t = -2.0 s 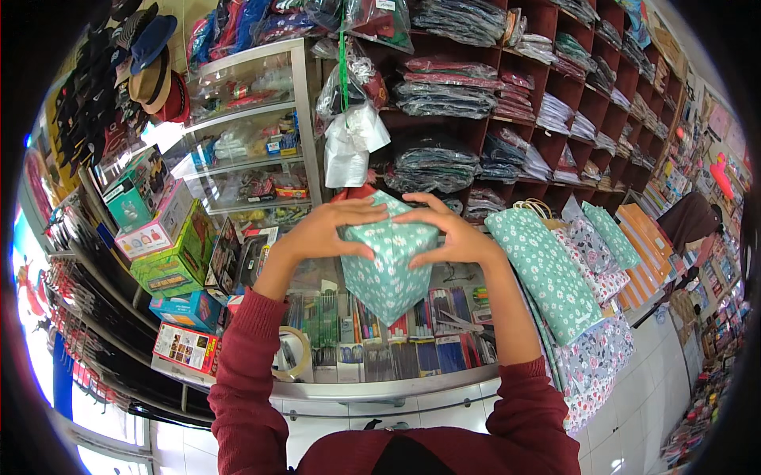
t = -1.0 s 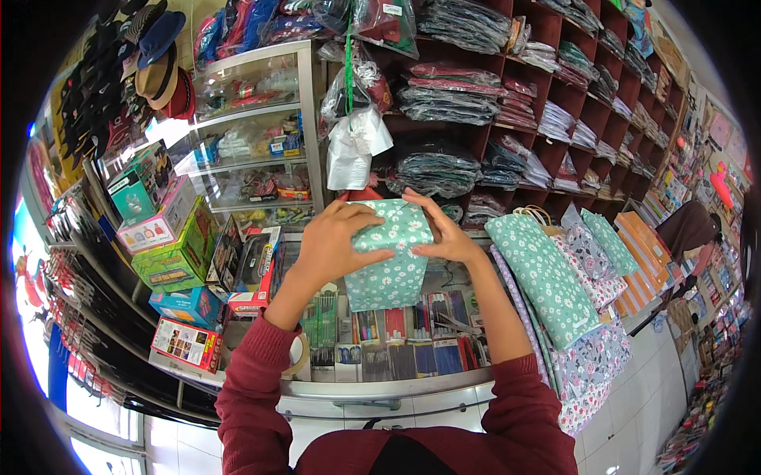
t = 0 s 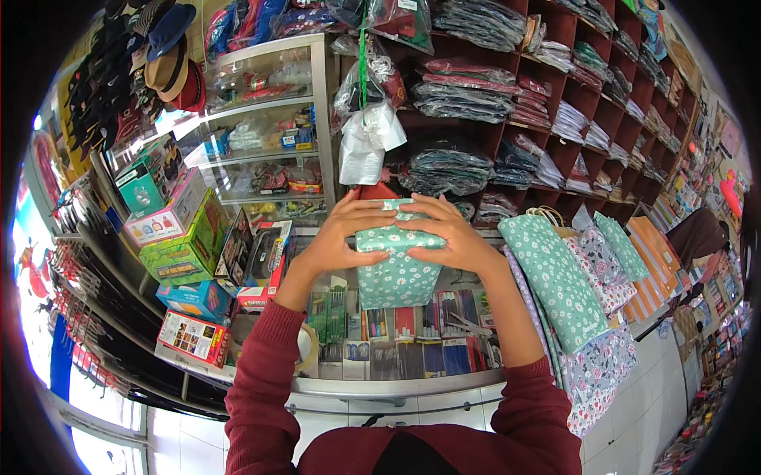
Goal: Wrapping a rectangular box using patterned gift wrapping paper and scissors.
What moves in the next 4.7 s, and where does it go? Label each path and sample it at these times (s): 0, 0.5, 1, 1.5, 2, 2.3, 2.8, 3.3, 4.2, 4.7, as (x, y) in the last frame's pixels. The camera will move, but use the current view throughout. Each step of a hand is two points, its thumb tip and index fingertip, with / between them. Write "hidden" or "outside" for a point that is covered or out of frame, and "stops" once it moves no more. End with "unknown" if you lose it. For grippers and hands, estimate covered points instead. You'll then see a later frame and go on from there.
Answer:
roll of clear tape: (302, 348) (292, 346) (311, 221) (397, 200) (398, 199) (397, 199) (381, 180) (377, 186) stops
black-handled scissors: (474, 327) (474, 327) (474, 327) (474, 327) (474, 327) (474, 327) (474, 327) (474, 327) (505, 336) (508, 337)
left hand: (382, 258)/(393, 223) (297, 354)/(296, 341) (315, 257)/(321, 250) (382, 219)/(378, 209) (384, 220)/(383, 213) (384, 219)/(383, 212) (396, 204)/(404, 179) (388, 198)/(393, 187) stops
right hand: (412, 255)/(403, 227) (413, 252)/(403, 223) (412, 249)/(403, 220) (409, 253)/(402, 226) (428, 200)/(428, 183) (426, 201)/(427, 199) (434, 194)/(436, 193) (490, 232)/(489, 215) (521, 350)/(500, 328) (525, 350)/(516, 337)

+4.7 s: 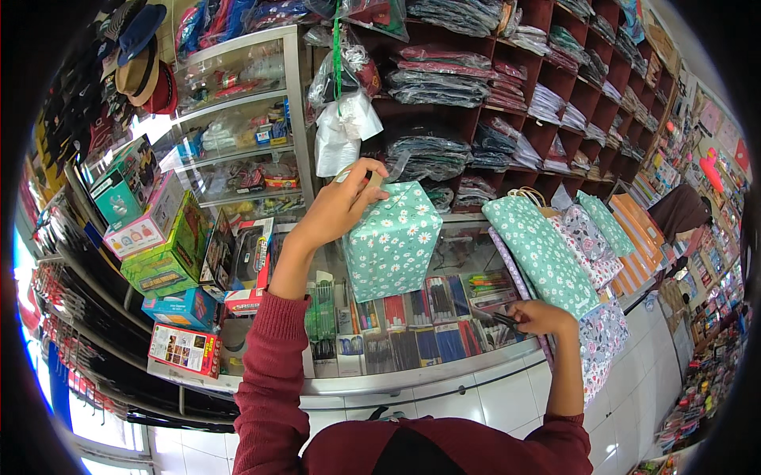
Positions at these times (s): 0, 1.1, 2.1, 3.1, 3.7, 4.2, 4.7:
roll of clear tape: (359, 178) (362, 176) (365, 179) (367, 178) (293, 211) (306, 282) (306, 282)
black-handled scissors: (502, 318) (431, 209) (484, 287) hidden hidden (489, 291) (489, 291)
left hand: (374, 189)/(381, 174) (370, 183)/(379, 167) (367, 187)/(382, 173) (373, 184)/(383, 170) (308, 228)/(311, 196) (339, 197)/(343, 174) (389, 234)/(385, 210)
right hand: (518, 330)/(509, 318) (455, 234)/(444, 208) (494, 305)/(502, 293) (420, 161)/(428, 147) (395, 209)/(400, 157) (395, 219)/(380, 156) (437, 168)/(456, 135)

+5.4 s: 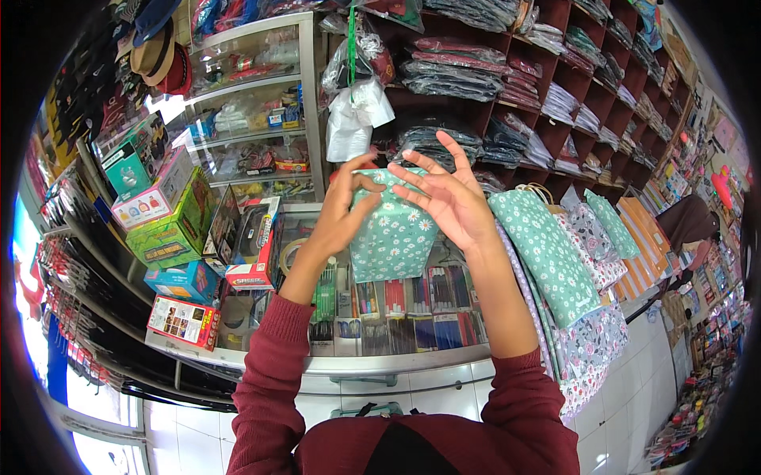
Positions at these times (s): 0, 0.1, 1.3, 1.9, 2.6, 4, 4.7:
left hand: (382, 196)/(372, 161) (378, 183)/(382, 162) (385, 176)/(374, 185) (384, 184)/(376, 192) (376, 197)/(372, 202) (361, 212)/(390, 202) (359, 210)/(406, 199)
right hand: (429, 177)/(436, 134) (430, 174)/(434, 136) (412, 178)/(436, 157) (413, 178)/(422, 158) (412, 187)/(432, 149) (413, 189)/(429, 152) (430, 191)/(425, 174)

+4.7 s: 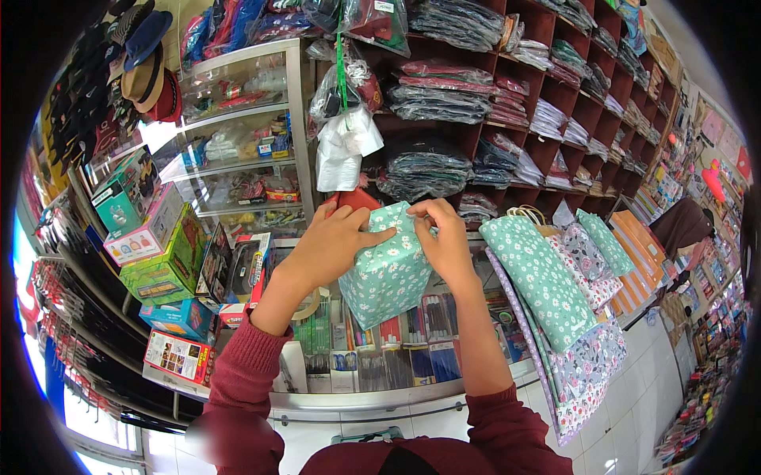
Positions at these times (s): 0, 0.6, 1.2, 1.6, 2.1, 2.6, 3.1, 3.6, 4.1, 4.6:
box wrapped in green daisy paper: (384, 266) (379, 265) (381, 265) (380, 263) (380, 255) (383, 250) (384, 251) (407, 247) (393, 256) (389, 254)
left hand: (347, 246)/(394, 234) (345, 240)/(382, 218) (340, 254)/(369, 242) (336, 253)/(332, 215) (392, 281)/(322, 231) (341, 259)/(359, 250) (352, 271)/(352, 252) (347, 259)/(355, 243) (364, 269)/(352, 248) (362, 273)/(346, 245)
right hand: (418, 224)/(413, 206) (411, 235)/(405, 225) (400, 255)/(393, 235) (411, 243)/(399, 230) (392, 298)/(431, 226) (386, 283)/(410, 240) (381, 286)/(406, 250) (407, 277)/(452, 226) (407, 286)/(422, 247) (403, 285)/(424, 249)

